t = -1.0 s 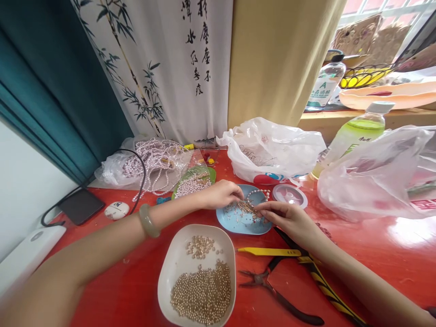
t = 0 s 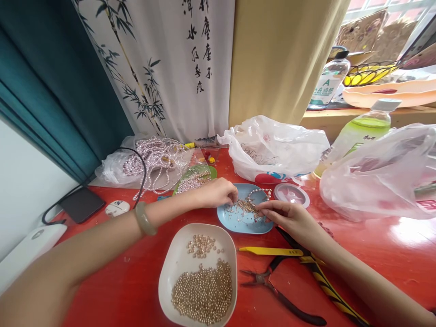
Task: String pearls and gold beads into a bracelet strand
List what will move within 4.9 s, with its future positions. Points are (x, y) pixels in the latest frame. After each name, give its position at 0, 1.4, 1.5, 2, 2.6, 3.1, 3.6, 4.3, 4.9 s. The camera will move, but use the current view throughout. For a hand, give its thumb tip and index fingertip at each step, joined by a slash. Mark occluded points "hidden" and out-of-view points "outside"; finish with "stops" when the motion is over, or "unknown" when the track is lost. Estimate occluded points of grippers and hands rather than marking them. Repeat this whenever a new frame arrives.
left hand: (231, 203)/(235, 204) (219, 213)/(224, 215) (212, 225)/(217, 228) (203, 261)/(206, 257) (198, 260)/(200, 261) (190, 300)/(200, 283) (205, 304)/(219, 303) (230, 207)/(236, 207) (236, 199)/(240, 200)

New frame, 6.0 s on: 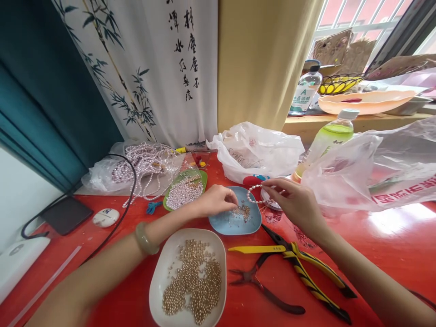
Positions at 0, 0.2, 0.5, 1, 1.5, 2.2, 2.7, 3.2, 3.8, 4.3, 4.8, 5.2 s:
pearl and gold bead strand: (257, 194) (262, 182) (262, 203) (262, 204) (261, 205) (259, 201) stops
left hand: (235, 208)/(239, 209) (227, 209)/(231, 206) (212, 222)/(216, 214) (193, 234)/(198, 236) (218, 202)/(222, 202) (237, 204)/(241, 203) (233, 195)/(237, 196) (232, 203)/(235, 205) (199, 225)/(204, 227) (185, 237)/(193, 240) (235, 210)/(245, 209) (242, 208)/(248, 208)
right hand: (267, 188)/(261, 188) (274, 185)/(269, 184) (272, 190)/(267, 185) (257, 205)/(249, 200) (262, 193)/(263, 193) (261, 196)/(262, 198) (261, 197)/(261, 198) (262, 198)/(261, 198) (260, 199)/(260, 199) stops

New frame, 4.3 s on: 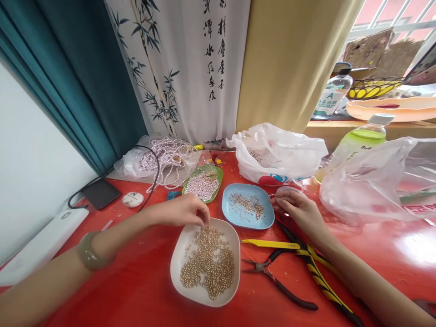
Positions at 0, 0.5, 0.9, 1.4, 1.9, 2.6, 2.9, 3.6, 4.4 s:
left hand: (203, 223)/(210, 227) (250, 206)/(260, 206) (257, 206)/(263, 207) (257, 211)/(259, 211) (250, 216)/(252, 217) (247, 222)/(249, 224) (247, 221)/(247, 225) (233, 217)/(238, 219) (235, 223)/(240, 227)
right hand: (277, 197)/(276, 197) (278, 198)/(277, 198) (278, 200)/(277, 199) (270, 216)/(268, 216) (267, 224)/(270, 225) (268, 225)/(270, 226) (267, 224)/(269, 225) stops

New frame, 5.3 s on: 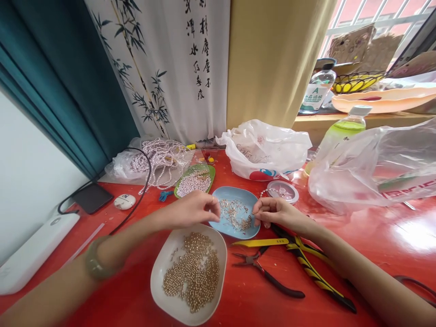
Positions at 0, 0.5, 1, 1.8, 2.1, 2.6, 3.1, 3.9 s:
left hand: (220, 219)/(219, 221) (217, 211)/(221, 215) (252, 211)/(253, 215) (245, 206)/(250, 206) (243, 204)/(249, 204) (247, 206)/(252, 209) (227, 209)/(232, 208) (226, 195)/(223, 194)
right hand: (254, 214)/(256, 216) (256, 212)/(257, 214) (257, 212)/(257, 212) (257, 210)/(257, 212) (258, 210)/(258, 211) (258, 209)/(258, 210) (256, 206)/(257, 208) (221, 194)/(228, 197)

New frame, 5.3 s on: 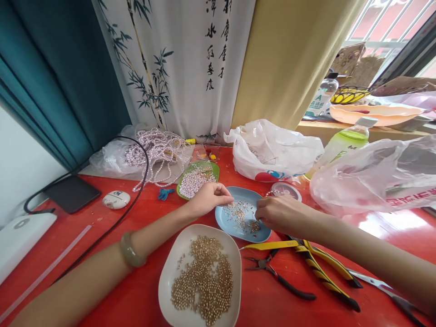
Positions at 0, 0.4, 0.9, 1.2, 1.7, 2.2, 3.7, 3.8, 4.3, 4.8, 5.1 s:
pearl and gold bead strand: (270, 193) (270, 193) (269, 194) (269, 194) (269, 194) (271, 205) (269, 193) (269, 192) hidden hidden hidden

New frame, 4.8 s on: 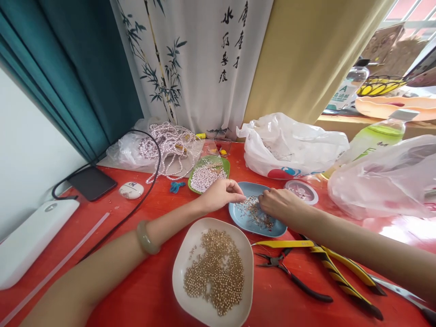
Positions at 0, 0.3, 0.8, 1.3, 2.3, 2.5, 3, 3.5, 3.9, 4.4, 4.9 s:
pearl and gold bead strand: hidden hidden hidden hidden (284, 192) (284, 193) (283, 192) (285, 190) (290, 201) hidden hidden
left hand: (247, 199)/(243, 198) (247, 200)/(242, 198) (247, 200)/(243, 199) (247, 199)/(243, 197) (246, 198)/(243, 196) (246, 197)/(242, 196) (247, 198)/(243, 196) (247, 196)/(243, 195) (244, 189)/(240, 189) (241, 175)/(236, 175) (245, 177)/(240, 178)
right hand: (272, 202)/(267, 208) (276, 200)/(274, 206) (280, 198)/(279, 203) (261, 209)/(254, 212) (270, 216)/(262, 219) (269, 220)/(261, 228) (268, 218)/(264, 227) (267, 216)/(263, 222) (244, 220)/(236, 224) (257, 205)/(255, 210) (258, 195)/(249, 197)

